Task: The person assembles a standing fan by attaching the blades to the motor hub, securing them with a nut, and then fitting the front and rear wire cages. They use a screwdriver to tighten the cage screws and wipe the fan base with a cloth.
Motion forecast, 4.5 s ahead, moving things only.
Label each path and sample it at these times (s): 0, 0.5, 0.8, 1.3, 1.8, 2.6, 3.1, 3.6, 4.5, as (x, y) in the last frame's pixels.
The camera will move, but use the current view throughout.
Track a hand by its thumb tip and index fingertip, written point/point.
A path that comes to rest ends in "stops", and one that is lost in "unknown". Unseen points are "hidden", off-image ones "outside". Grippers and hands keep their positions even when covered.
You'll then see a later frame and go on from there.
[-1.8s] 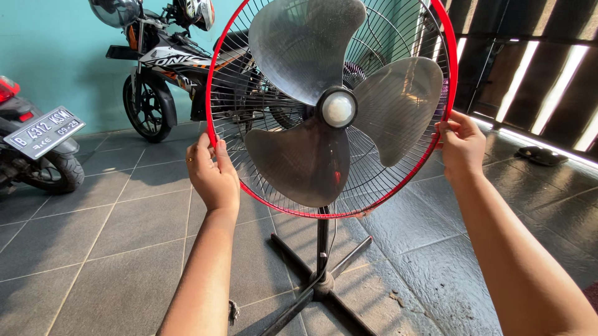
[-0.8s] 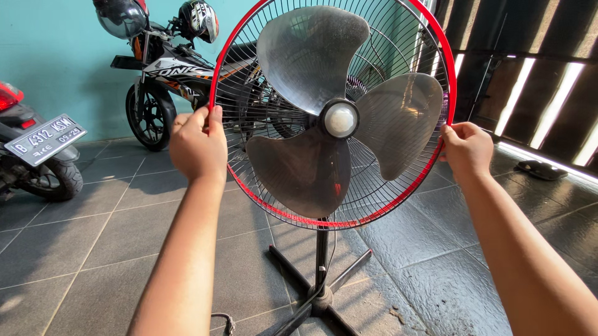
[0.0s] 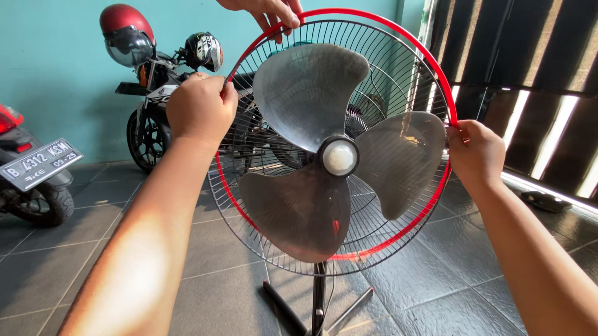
red fan rim ring: (336, 133) (323, 141) (329, 146) (329, 143) (330, 142) (325, 135) (320, 136) (320, 137) (317, 171)
left hand: (229, 86)/(221, 93) (237, 77)/(233, 73) (246, 72)/(242, 70) (249, 68)/(244, 67) (255, 61)/(248, 62) (209, 163)/(201, 153) (233, 228)/(228, 218) (239, 227)/(228, 232) (293, 262)/(286, 267)
right hand: (451, 128)/(453, 125) (438, 111)/(444, 102) (431, 84)/(434, 73) (417, 62)/(421, 59) (409, 52)/(415, 57) (462, 144)/(462, 137) (429, 217)/(422, 209) (428, 217)/(423, 214) (402, 242)/(398, 242)

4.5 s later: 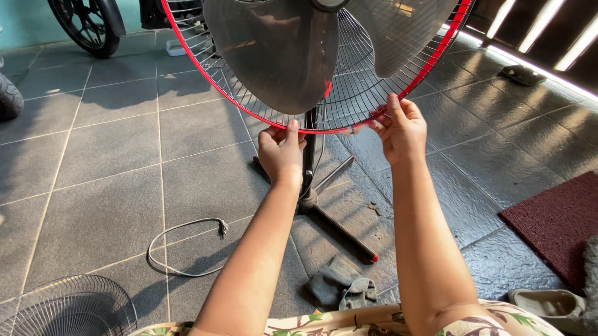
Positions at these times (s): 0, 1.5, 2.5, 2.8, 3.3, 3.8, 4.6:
red fan rim ring: (316, 19) outside outside stops
front wire fan cage with red Cosmos badge: (65, 313) (65, 313) outside outside (27, 212) (104, 111) hidden
left hand: (293, 120)/(286, 127) (249, 112)/(240, 110) (101, 273)/(72, 250) (78, 232)/(78, 237) (177, 171)/(165, 169) unknown
right hand: (395, 97)/(391, 99) (396, 104)/(399, 100) (181, 264)/(190, 250) (156, 250)/(165, 222) (199, 211)/(228, 188) (370, 140)/(351, 104) outside/(553, 1)

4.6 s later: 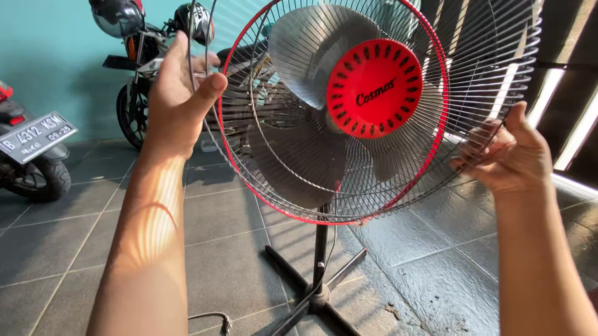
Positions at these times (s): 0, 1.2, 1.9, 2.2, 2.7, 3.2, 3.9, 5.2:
front wire fan cage with red Cosmos badge: (374, 89) (358, 96) (362, 98) (365, 99) (365, 102) (364, 100) (363, 105) (362, 107)
left hand: (205, 76)/(187, 50) (254, 86)/(227, 77) (255, 89)/(224, 78) (260, 86)/(223, 68) (226, 71)/(224, 67) (220, 77)/(225, 68) (317, 200)/(280, 187) (296, 209)/(281, 193)
right hand: (519, 105)/(496, 128) (460, 128)/(450, 134) (457, 129)/(446, 136) (454, 128)/(442, 136) (454, 128)/(442, 136) (456, 128)/(440, 131) (457, 127)/(434, 132) (451, 129)/(446, 125)

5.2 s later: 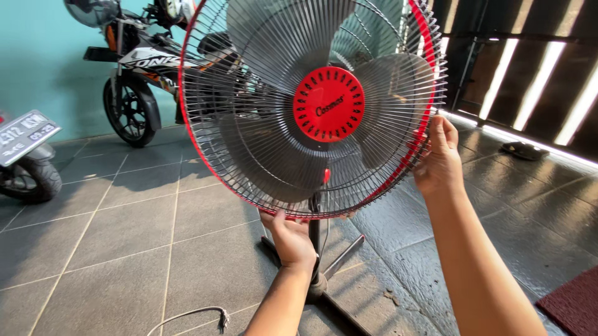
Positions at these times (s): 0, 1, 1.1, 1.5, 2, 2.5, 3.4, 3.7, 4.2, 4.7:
red fan rim ring: (308, 89) (319, 88) (315, 92) (320, 94) (318, 91) (317, 89) (324, 86) (321, 83) (315, 85) (303, 88)
front wire fan cage with red Cosmos badge: (329, 105) (334, 108) (333, 111) (331, 108) (325, 108) (322, 107) (331, 113) (328, 114) (324, 117) (320, 108)
left hand: (279, 211)/(264, 193) (206, 14)/(209, 21) (207, 14)/(210, 20) (203, 17)/(209, 24) (206, 10)/(212, 21) (195, 12)/(201, 23) (203, 11)/(206, 22) (198, 8)/(201, 11) (368, 201)/(372, 188) (352, 193)/(371, 184)
right hand: (442, 119)/(437, 115) (460, 71)/(451, 78) (453, 65)/(451, 71) (453, 50)/(446, 39) (449, 44)/(443, 44) (452, 5)/(442, 3) (449, 7)/(443, 1) (449, 12)/(445, 13) (453, 25)/(448, 28) (440, 146)/(429, 135)

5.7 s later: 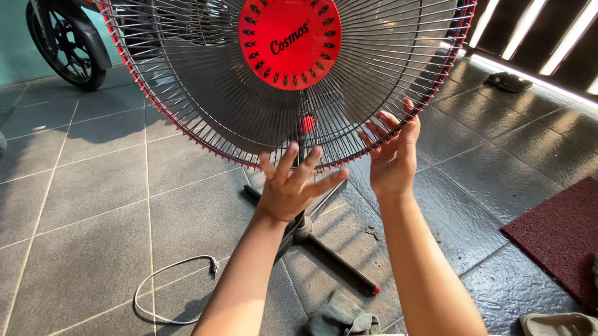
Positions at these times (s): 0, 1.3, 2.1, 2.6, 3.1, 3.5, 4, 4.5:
red fan rim ring: (285, 42) (280, 37) (251, 76) hidden hidden hidden hidden hidden
front wire fan cage with red Cosmos badge: (290, 39) (300, 39) (277, 70) hidden hidden hidden hidden hidden
standing fan with metal blades: (294, 61) (298, 60) (284, 90) (295, 211) stops
left hand: (336, 179)/(347, 172) (235, 152)/(211, 114) (226, 151)/(200, 122) (328, 172)/(297, 166) outside/(403, 313) (328, 299)/(321, 288) (271, 315)/(267, 311) (322, 314)/(316, 309)
right hand: (416, 125)/(407, 102) (390, 129)/(391, 103) (384, 171)/(380, 164) (466, 329)/(474, 328) outside/(457, 322) (333, 308)/(329, 288) (280, 325)/(276, 309) outside

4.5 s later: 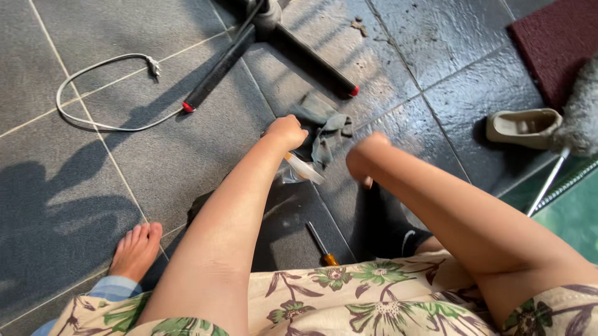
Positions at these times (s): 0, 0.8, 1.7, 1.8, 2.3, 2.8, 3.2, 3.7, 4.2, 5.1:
standing fan with metal blades: (264, 17) (264, 17) (264, 17) (264, 17) (264, 17) (264, 17) (264, 17) (264, 17) outside outside
orange-handled screwdriver: (323, 248) (354, 268) outside outside outside outside outside outside hidden outside
left hand: (307, 133)/(298, 128) (325, 127)/(310, 131) outside outside outside outside outside outside unknown
right hand: (354, 185)/(362, 179) (327, 259)/(342, 250) outside outside (283, 13)/outside outside outside outside unknown

